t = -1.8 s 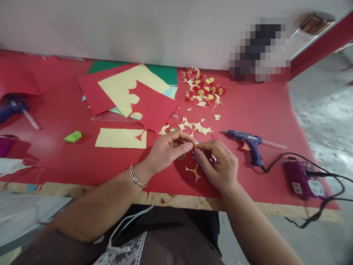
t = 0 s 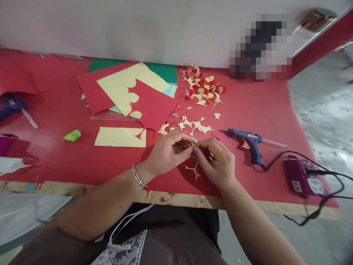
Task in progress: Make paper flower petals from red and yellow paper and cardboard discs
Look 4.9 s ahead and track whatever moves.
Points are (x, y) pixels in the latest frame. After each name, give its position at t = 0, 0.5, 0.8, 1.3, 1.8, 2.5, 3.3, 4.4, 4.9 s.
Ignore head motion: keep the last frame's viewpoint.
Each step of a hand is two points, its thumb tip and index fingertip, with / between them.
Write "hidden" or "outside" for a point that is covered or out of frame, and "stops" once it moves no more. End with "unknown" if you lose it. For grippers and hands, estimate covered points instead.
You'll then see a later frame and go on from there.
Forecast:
blue hot glue gun: (249, 141) (249, 141) (249, 141) (249, 141) (249, 141) (248, 135) (226, 142) (220, 140) (219, 139)
left hand: (194, 149)/(194, 145) (200, 152)/(195, 143) (199, 151)/(192, 136) (194, 154)/(198, 145) (197, 149)/(196, 151) (191, 146)/(185, 145) (191, 150)/(186, 147) (188, 152)/(185, 148) (187, 152)/(185, 147)
right hand: (196, 148)/(194, 150) (198, 148)/(197, 151) (197, 149)/(196, 151) (199, 145)/(199, 151) (197, 145)/(197, 151) (242, 142)/(249, 145) (222, 155)/(236, 151) (220, 154)/(230, 156) (220, 153)/(231, 160)

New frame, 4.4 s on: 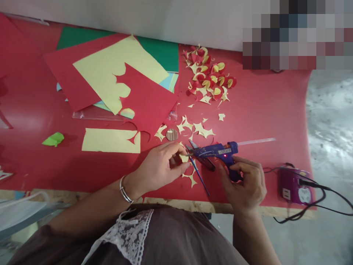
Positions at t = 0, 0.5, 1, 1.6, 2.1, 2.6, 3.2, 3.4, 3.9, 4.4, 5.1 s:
yellow and red paper petal: (184, 158) (184, 157) (184, 157) (183, 156) (184, 156) (190, 157) (187, 152) (187, 154) (188, 157) (188, 155) (180, 142)
blue hot glue gun: (222, 153) (221, 153) (222, 153) (224, 153) (226, 152) (235, 149) (256, 149) stops
left hand: (186, 163)/(183, 160) (185, 163)/(184, 158) (186, 162)/(183, 159) (185, 161)/(183, 159) (189, 161)/(185, 153) (189, 154)/(184, 156) (183, 150)/(179, 153) (184, 150)/(179, 153) (187, 153)/(181, 156) (192, 161)/(184, 155) (181, 144)/(174, 141)
right hand: (219, 163)/(230, 169) (220, 163)/(230, 172) (220, 164)/(230, 172) (220, 163)/(231, 170) (222, 163)/(234, 169) (229, 163)/(242, 165) (246, 154)/(264, 159) (236, 159)/(252, 160) (189, 166)/(187, 164) (189, 164)/(188, 160) (200, 163)/(198, 167)

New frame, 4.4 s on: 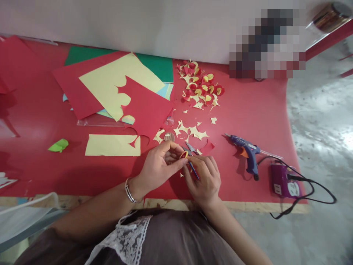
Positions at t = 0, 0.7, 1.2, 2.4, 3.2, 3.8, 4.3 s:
yellow and red paper petal: (184, 155) (176, 143) (190, 167) (156, 165) hidden hidden hidden
black thread snips: (192, 149) (192, 149) (192, 149) (197, 156) (208, 156) (221, 160) (221, 160)
thin blue pen: (194, 170) (194, 170) (194, 170) (194, 170) (194, 170) (200, 168) (185, 191)
large cardboard disc: (176, 161) (176, 161) (176, 161) (176, 161) (173, 170) (166, 178) (166, 178)
left hand: (188, 160)/(181, 155) (177, 145)/(172, 143) (188, 168)/(185, 165) (153, 161)/(152, 163) (168, 173)/(168, 169) (187, 151)/(184, 158) (168, 172)/(165, 180)
right hand: (186, 163)/(184, 160) (196, 162)/(194, 165) (189, 173)/(186, 170) (207, 164)/(209, 161) (214, 167)/(214, 169) (220, 175)/(222, 176) (215, 175)/(214, 173)

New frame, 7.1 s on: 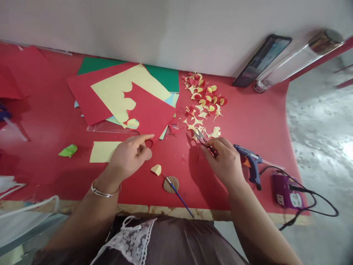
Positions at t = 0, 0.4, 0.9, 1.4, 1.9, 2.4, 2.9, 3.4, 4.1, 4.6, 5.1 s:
black thread snips: (204, 142) (215, 173) (226, 177) (228, 178) (228, 177) (228, 176) (228, 176) (228, 176) (226, 177) (229, 181) (229, 181)
thin blue pen: (179, 195) (179, 195) (179, 195) (179, 195) (179, 195) (179, 195) (179, 195) (179, 195) (179, 195) (179, 195) (181, 182)
small cardboard disc: (147, 154) (190, 176) stops
yellow paper scraps: (202, 130) (206, 133) (211, 125) (215, 87) (209, 91) (209, 91) (209, 91) (218, 88) (208, 92) stops
pile of red and yellow paper cuttings: (204, 95) (204, 95) (204, 95) (202, 79) (202, 82) stops
left hand: (146, 148)/(153, 137) (191, 170)/(191, 173) (207, 150)/(217, 148) (210, 106)/(219, 100) (184, 114)/(183, 117) (186, 130)/(182, 123) (196, 153)/(206, 142) (201, 105)/(211, 97) (130, 123)/(127, 116) (135, 115)/(130, 106) (156, 151)/(156, 152)
right hand: (205, 147)/(205, 149) (215, 181)/(215, 181) (225, 187)/(226, 186) (225, 186)/(226, 185) (225, 185)/(227, 185) (225, 185)/(227, 184) (225, 184)/(227, 184) (225, 184)/(227, 184) (224, 183)/(227, 183) (201, 188)/(201, 185) (189, 187)/(189, 191)

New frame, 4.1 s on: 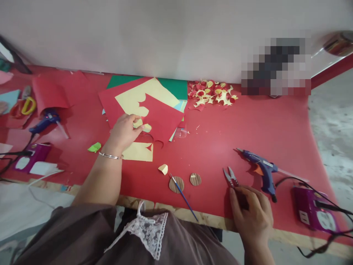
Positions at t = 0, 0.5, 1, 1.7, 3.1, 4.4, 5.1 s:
yellow and red paper petal: (163, 169) (163, 169) (163, 169) (173, 167) hidden hidden hidden
black thread snips: (233, 182) (233, 183) (233, 183) hidden (224, 184) (207, 180) (207, 180)
thin blue pen: (184, 197) (184, 197) (185, 181) (200, 169) stops
yellow paper strip: (137, 152) (137, 152) (137, 152) (137, 152) (181, 181) (174, 183) (174, 184)
left hand: (143, 126)/(141, 120) (148, 119)/(144, 112) (164, 150)/(163, 152) (165, 166)/(175, 161) (196, 180)/(182, 173) (191, 182)/(186, 177) (192, 182)/(187, 178)
right hand: (231, 189)/(236, 190) (206, 191)/(206, 187) (193, 188)/(193, 192) (207, 174)/(208, 176) (229, 184)/(228, 184) (206, 185)/(205, 181) (206, 185)/(205, 181)

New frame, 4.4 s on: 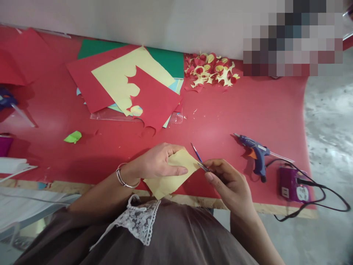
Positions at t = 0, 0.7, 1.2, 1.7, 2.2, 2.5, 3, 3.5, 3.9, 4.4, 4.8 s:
black thread snips: (207, 170) (207, 170) (207, 169) (206, 170) (205, 170) (204, 170) (203, 169) stops
left hand: (190, 172)/(184, 167) (191, 173)/(184, 167) (196, 165)/(178, 168) (195, 166)/(174, 167) (194, 168)/(174, 169) (193, 168)/(175, 170) (192, 169)/(173, 169) (194, 172)/(174, 170) (195, 172)/(176, 170) (195, 175)/(178, 172) (196, 174)/(180, 174)

